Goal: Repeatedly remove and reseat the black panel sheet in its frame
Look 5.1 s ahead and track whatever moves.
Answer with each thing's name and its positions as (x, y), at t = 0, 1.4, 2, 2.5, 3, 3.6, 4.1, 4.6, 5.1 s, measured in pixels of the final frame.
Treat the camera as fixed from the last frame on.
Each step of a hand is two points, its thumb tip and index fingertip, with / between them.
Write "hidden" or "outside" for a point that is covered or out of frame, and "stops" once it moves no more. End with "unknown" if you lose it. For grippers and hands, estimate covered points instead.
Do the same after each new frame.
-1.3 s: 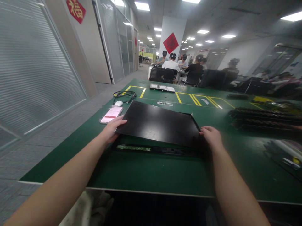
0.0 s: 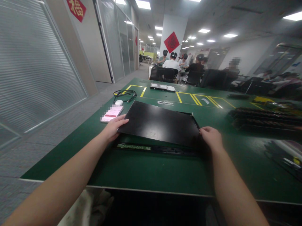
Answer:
left hand: (130, 121)/(133, 115) (131, 121)/(132, 116) (131, 122)/(130, 116) (132, 127)/(128, 122) (131, 129)/(129, 125) (124, 126)/(128, 125) stops

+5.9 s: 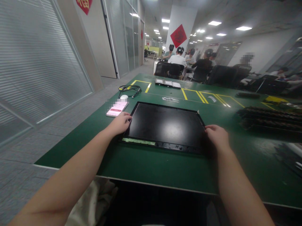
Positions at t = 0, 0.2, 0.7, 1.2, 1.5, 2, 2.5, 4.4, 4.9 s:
black panel sheet: (166, 124) (166, 123) (166, 124) (166, 124) (166, 124) (166, 124) (166, 124) (168, 116) (168, 117)
left hand: (129, 122)/(133, 120) (129, 122)/(134, 120) (130, 122)/(134, 119) (136, 135)/(139, 121) (135, 137)/(142, 124) (135, 137)/(143, 126) (135, 136)/(142, 127) (132, 116)/(131, 108) (134, 117)/(130, 109)

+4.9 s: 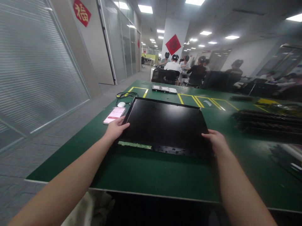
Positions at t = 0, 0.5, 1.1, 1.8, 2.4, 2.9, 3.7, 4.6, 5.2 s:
black panel sheet: (165, 122) (162, 127) (163, 128) (162, 129) (162, 128) (163, 128) (163, 126) (166, 121) (188, 117)
left hand: (131, 124)/(128, 116) (130, 127)/(129, 120) (130, 126)/(131, 122) (130, 126)/(129, 121) (130, 126)/(129, 122) (130, 121)/(128, 118) (132, 123)/(131, 122) (133, 121)/(130, 114) (131, 120)/(133, 116)
right hand: (201, 134)/(204, 131) (201, 134)/(202, 133) (199, 136)/(198, 135) (197, 135)/(198, 136) (197, 135)/(198, 136) (198, 135)/(198, 131) (197, 135)/(198, 132) (199, 129)/(200, 129) (222, 127)/(222, 124)

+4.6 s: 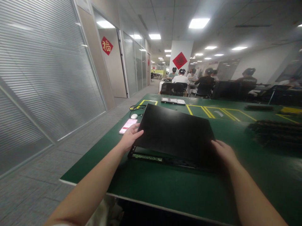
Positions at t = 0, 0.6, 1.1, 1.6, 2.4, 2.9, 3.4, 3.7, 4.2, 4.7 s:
black panel sheet: (176, 132) (198, 128) (242, 137) (236, 136) (232, 136) (231, 137) (231, 136) (231, 136) (232, 134) (214, 127)
left hand: (145, 132)/(142, 125) (144, 130)/(144, 127) (147, 144)/(147, 138) (147, 144)/(147, 138) (147, 144)/(147, 138) (148, 144)/(148, 138) (148, 144)/(148, 138) (147, 144)/(147, 138) (147, 144)/(147, 138) (144, 133)/(144, 130)
right hand: (211, 141)/(213, 140) (236, 139)/(236, 136) (251, 145)/(262, 146) (241, 145)/(250, 146) (232, 147)/(237, 147) (231, 147)/(236, 146) (232, 147)/(236, 146) (231, 147)/(236, 145) (233, 145)/(238, 144) (234, 141)/(237, 136)

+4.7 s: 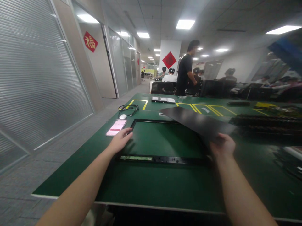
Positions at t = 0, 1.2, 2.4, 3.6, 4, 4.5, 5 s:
black panel sheet: (201, 123) (157, 129) (158, 132) (159, 135) stops
left hand: (133, 133)/(133, 130) (120, 128)/(123, 120) (126, 130)/(129, 123) (129, 134)/(132, 128) (131, 135)/(134, 128) (131, 135)/(134, 129) (134, 135)/(135, 129)
right hand: (218, 134)/(220, 129) (199, 137)/(194, 132) (202, 135)/(200, 133) (201, 136)/(200, 134) (203, 136)/(202, 134) (202, 136)/(201, 135) (200, 137)/(200, 136)

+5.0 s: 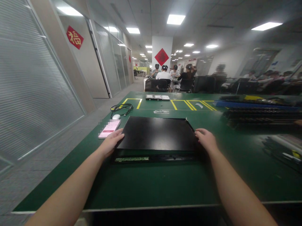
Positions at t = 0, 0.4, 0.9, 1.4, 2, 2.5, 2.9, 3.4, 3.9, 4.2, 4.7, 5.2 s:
right hand: (195, 132)/(195, 131) (196, 133)/(195, 133) (198, 133)/(195, 133) (196, 136)/(195, 135) (198, 138)/(194, 135) (196, 138)/(193, 136) (197, 137)/(194, 136) stops

